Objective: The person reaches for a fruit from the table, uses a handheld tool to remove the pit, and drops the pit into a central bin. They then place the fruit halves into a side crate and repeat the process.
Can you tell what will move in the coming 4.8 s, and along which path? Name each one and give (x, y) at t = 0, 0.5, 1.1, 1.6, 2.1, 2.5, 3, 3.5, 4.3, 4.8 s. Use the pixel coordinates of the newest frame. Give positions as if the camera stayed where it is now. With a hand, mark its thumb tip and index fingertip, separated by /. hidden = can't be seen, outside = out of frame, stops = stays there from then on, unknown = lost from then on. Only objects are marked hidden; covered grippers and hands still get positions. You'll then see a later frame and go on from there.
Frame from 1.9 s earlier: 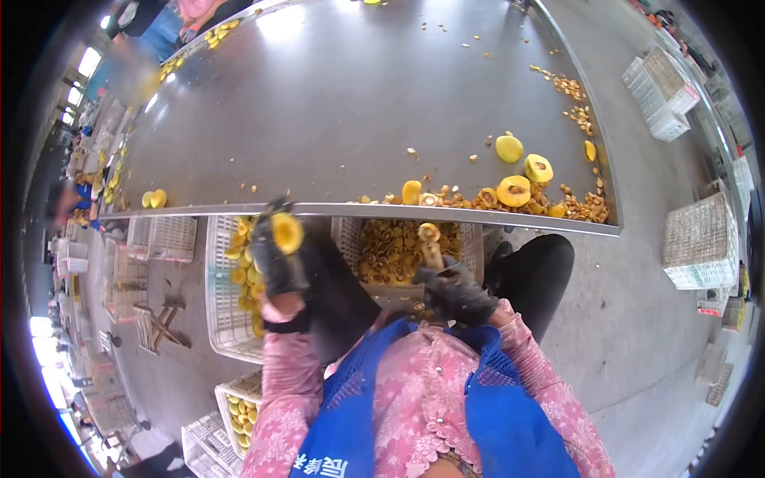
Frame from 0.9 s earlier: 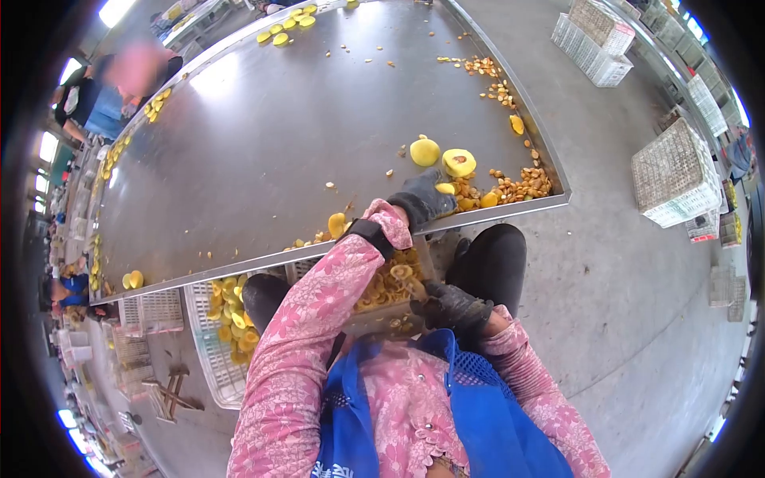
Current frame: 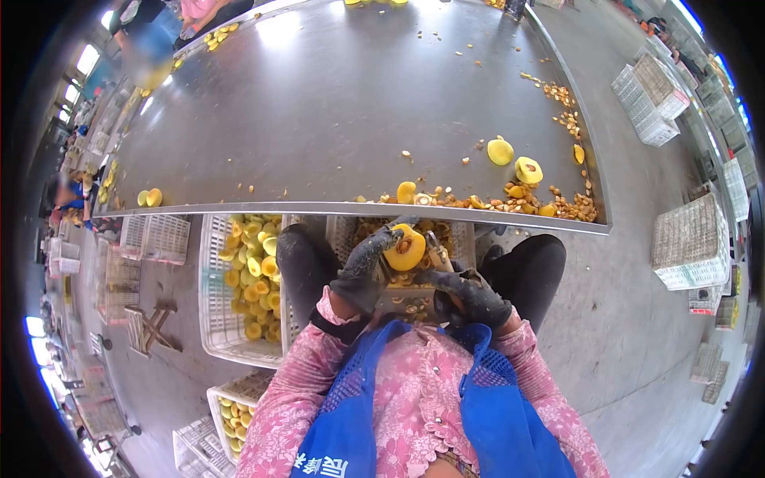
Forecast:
wooden-handled pitting tool: (438, 255) (431, 264) (420, 267) (414, 272) (410, 267) (405, 267) (401, 260) (416, 252) (469, 248) (478, 242)
yellow peach half: (404, 247) (396, 254) (404, 256) (404, 257) (401, 253) (402, 249) (400, 240) (318, 239) hidden hidden
yellow-green peach half: (500, 152) (500, 152) (500, 152) (500, 152) (500, 152) (500, 152) (500, 152) (500, 152) (509, 147) (442, 183)
left hand: (394, 235)/(412, 224) (402, 251)/(398, 223) (384, 232)/(408, 223) (392, 232)/(412, 229) (392, 232)/(409, 229) (397, 239)/(407, 231) (378, 224)/(397, 211) (301, 220)/(308, 213) (511, 154)/(518, 141) (451, 204)/(451, 167)
right hand: (436, 281)/(424, 279) (422, 287)/(420, 276) (413, 294)/(410, 280) (415, 303)/(411, 288) (411, 299)/(404, 296) (403, 299)/(396, 297) (405, 278)/(397, 294) (410, 286)/(404, 286) (467, 267)/(454, 272) (473, 267)/(465, 259)

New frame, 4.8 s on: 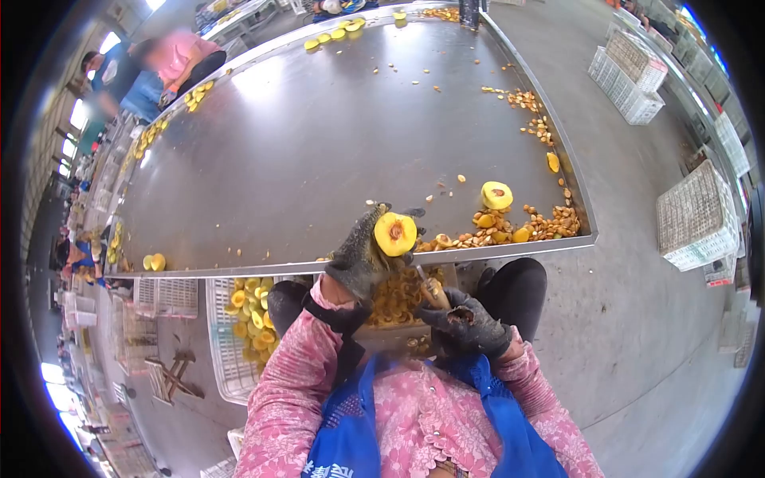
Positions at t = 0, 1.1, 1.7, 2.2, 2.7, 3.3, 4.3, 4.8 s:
wooden-handled pitting tool: (433, 290) (405, 299) (388, 306) (370, 303) (382, 301) (369, 305) (410, 298) (481, 280)
yellow-green peach half: (396, 234) (390, 287) (375, 292) (372, 287) (377, 282) (370, 288) hidden hidden
yellow peach half: (496, 195) (496, 195) (496, 195) (496, 195) (496, 195) (496, 195) (496, 195) (513, 210)
left hand: (406, 254)/(401, 218) (377, 264)/(395, 256) (367, 280)/(381, 267) (352, 268)/(375, 256) (358, 271)/(373, 250) (366, 278)/(374, 255) (359, 202)/(360, 200) (513, 199)/(503, 194)
right hand: (427, 317)/(423, 307) (410, 322)/(406, 302) (386, 329)/(387, 332) (389, 339)/(370, 323) (380, 322)/(377, 326) (380, 320)/(371, 339) (402, 321)/(399, 330) (470, 308)/(471, 304)

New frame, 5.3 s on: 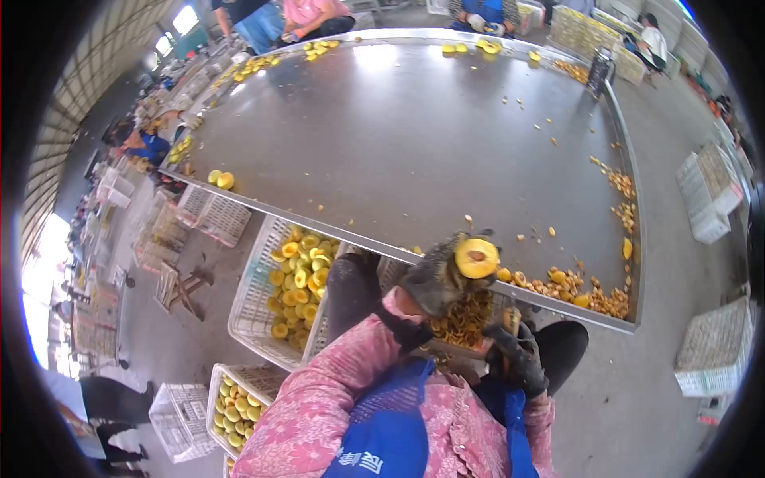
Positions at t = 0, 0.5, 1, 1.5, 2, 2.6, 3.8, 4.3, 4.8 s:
wooden-handled pitting tool: (510, 320) (471, 310) (469, 311) (464, 313) (450, 310) (440, 310) (428, 306) stops
yellow peach half: (477, 258) (452, 285) (453, 292) (455, 297) (449, 294) (439, 296) stops
left hand: (488, 279)/(485, 252) (461, 295)/(467, 267) (464, 299)/(472, 269) (448, 278)/(469, 268) (443, 281)/(454, 275) (432, 283)/(440, 276) (420, 282)/(429, 280) (430, 295)/(429, 280) (427, 303)/(428, 292)
right hand: (499, 334)/(495, 327) (460, 331)/(463, 321) (456, 330)/(460, 318) (449, 332)/(452, 320) (443, 334)/(451, 316) (433, 331)/(441, 314) (421, 325)/(421, 330) (421, 327)/(415, 327) (420, 317)/(415, 320)

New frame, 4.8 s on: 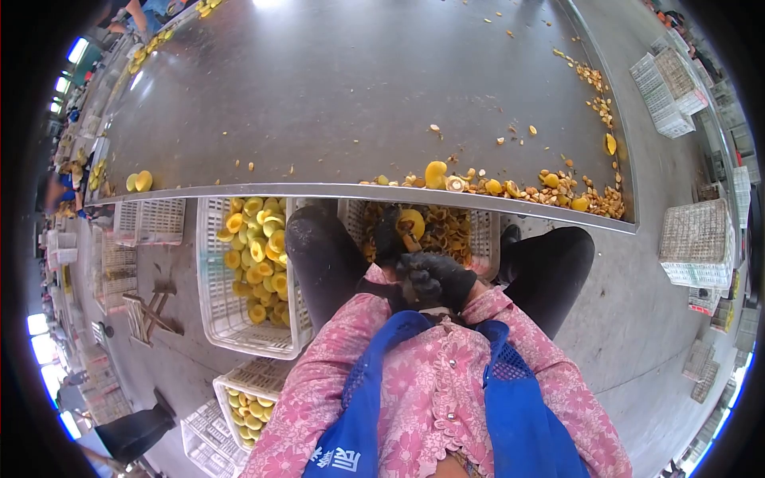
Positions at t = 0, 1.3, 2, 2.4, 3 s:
wooden-handled pitting tool: (410, 241) (440, 230) hidden hidden (457, 259)
yellow peach half: (410, 223) (284, 273) hidden hidden hidden
left hand: (406, 237)/(404, 223) (279, 272)/(286, 244) (282, 281)/(262, 280) (243, 257)/(238, 253) (243, 282)/(230, 268)
right hand: (409, 261)/(405, 266) (440, 261)/(442, 245) (448, 281)/(451, 275) (449, 249)/(450, 235) (465, 284)/(460, 281)

